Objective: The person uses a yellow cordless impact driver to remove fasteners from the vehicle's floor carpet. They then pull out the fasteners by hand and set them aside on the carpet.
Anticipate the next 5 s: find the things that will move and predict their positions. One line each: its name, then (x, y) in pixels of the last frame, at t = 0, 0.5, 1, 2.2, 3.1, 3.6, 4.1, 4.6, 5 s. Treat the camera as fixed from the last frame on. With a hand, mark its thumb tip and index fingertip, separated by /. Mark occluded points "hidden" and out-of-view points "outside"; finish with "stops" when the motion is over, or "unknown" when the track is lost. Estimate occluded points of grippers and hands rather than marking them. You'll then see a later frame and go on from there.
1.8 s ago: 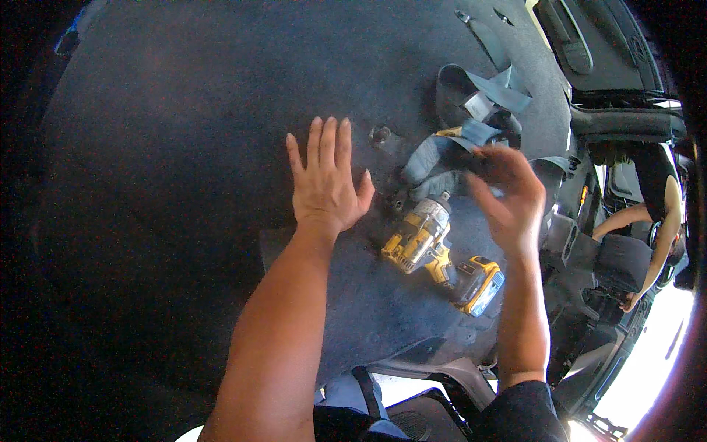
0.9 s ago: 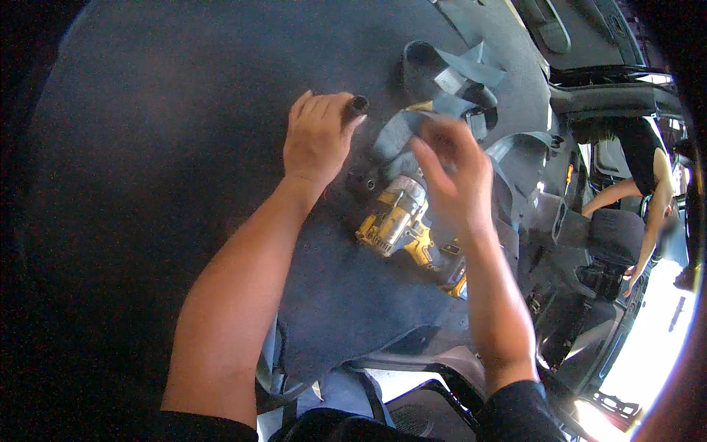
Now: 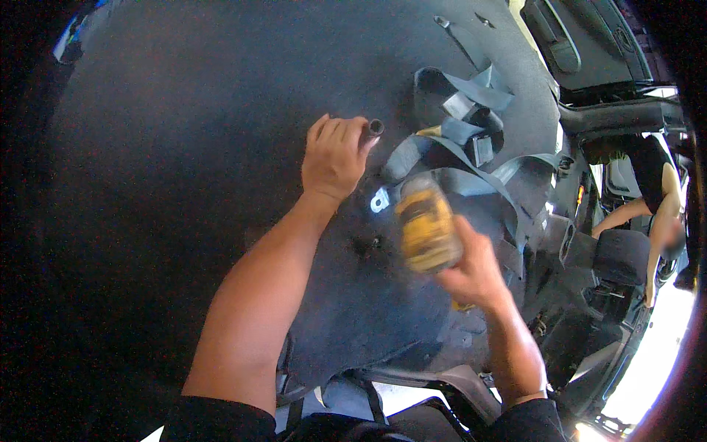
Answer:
yellow cordless impact driver: (433, 234) (444, 127) (431, 115) (432, 144) (435, 134) (441, 137) (454, 239) (441, 250) (441, 250)
black socket: (372, 130) (373, 119) (369, 121) (342, 114) (336, 114) (341, 108) (319, 105) (327, 127) (341, 122)
left hand: (373, 141)/(364, 123) (379, 131)/(365, 111) (379, 130)/(364, 112) (353, 116)/(341, 107) (352, 116)/(339, 106) (354, 117)/(339, 101) (341, 115)/(317, 98) (345, 130)/(326, 117) (354, 136)/(329, 127)
right hand: (434, 258)/(439, 229) (436, 154)/(427, 136) (438, 136)/(432, 126) (481, 158)/(488, 153) (485, 169)/(495, 155) (488, 170)/(501, 153) (445, 250)/(463, 220) (409, 285)/(433, 259) (399, 283)/(422, 255)

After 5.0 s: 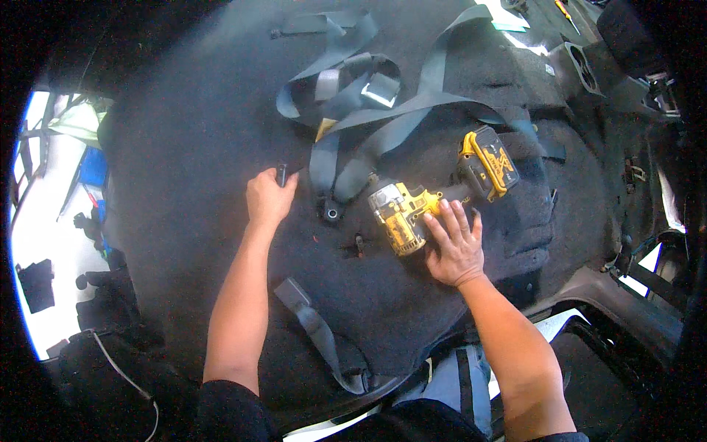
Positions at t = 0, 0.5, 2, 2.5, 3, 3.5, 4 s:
long gray seat belt: (398, 122) (398, 122) (398, 122) (398, 122) (407, 118) (417, 193) (497, 270)
left hand: (298, 175)/(279, 184) (293, 179)/(279, 175) (296, 172)/(282, 165) (345, 174)/(303, 165) (349, 202)/(326, 176) outside/(336, 438) outside

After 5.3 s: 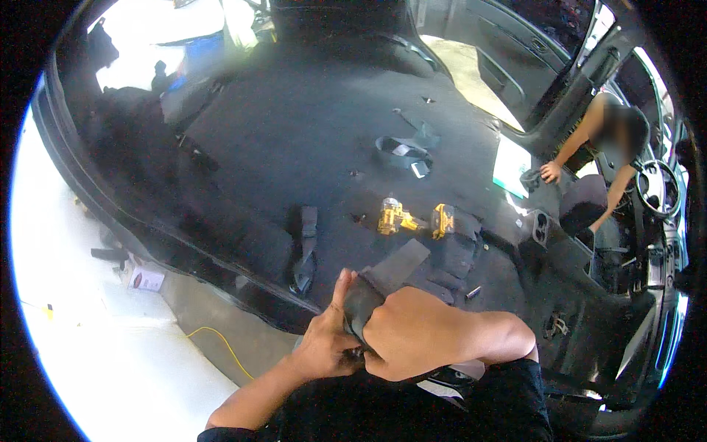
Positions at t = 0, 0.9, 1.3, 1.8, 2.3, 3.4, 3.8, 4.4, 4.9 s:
yellow cordless impact driver: (409, 220) (402, 234) (391, 139) (392, 134) (392, 134) (392, 134) (392, 134) (392, 134) hidden
long gray seat belt: (378, 287) (155, 400) (171, 385) (245, 356) (231, 366) (224, 331) (136, 310) (52, 273) (50, 243)
left hand: (355, 356)/(365, 340) (154, 402)/(138, 396) (163, 420)/(141, 407) (240, 374)/(230, 325) (220, 379)/(240, 333) (196, 303)/(200, 298) (121, 278)/(122, 268) (38, 280)/(37, 274) (46, 255)/(43, 251)
right hand: (372, 355)/(396, 339) (397, 242)/(406, 223) (378, 139)/(395, 120) (219, 344)/(217, 329) (224, 352)/(211, 345) (334, 277)/(336, 272) (334, 362)/(339, 363) (292, 359)/(296, 361) (261, 336)/(268, 339)

